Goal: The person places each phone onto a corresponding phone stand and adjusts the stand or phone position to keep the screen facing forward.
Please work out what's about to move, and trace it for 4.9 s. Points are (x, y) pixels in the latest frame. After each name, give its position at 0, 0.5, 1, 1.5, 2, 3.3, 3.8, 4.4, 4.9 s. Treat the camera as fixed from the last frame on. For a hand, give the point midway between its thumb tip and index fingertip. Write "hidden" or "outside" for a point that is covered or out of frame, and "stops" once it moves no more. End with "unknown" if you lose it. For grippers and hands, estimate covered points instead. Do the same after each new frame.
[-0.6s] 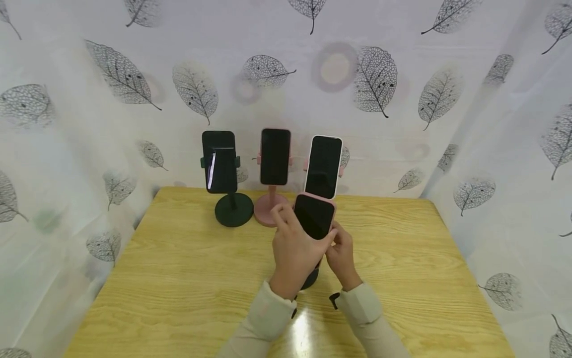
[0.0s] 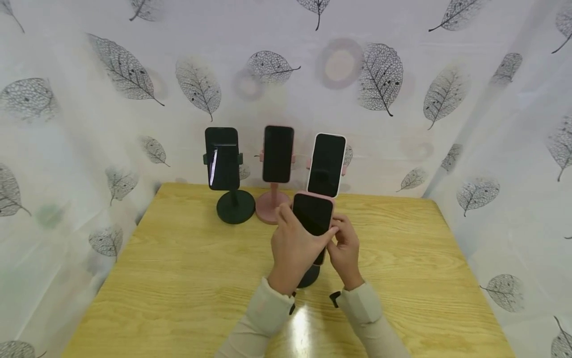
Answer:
phone in pink case: (310, 229) (312, 229) (313, 228) (312, 226) (316, 229) (313, 231) (313, 232) (284, 228) (265, 223)
black phone stand: (307, 271) (307, 273) (307, 274) (308, 274) (303, 269) (299, 271) (299, 273) (281, 268) (267, 265)
left hand: (314, 218) (316, 217) (317, 217) (319, 216) (302, 212) (288, 219) (301, 247) (278, 245) (262, 243)
right hand: (322, 225) (326, 231) (331, 237) (335, 236) (335, 223) (324, 223) (297, 251) (317, 259) (333, 256)

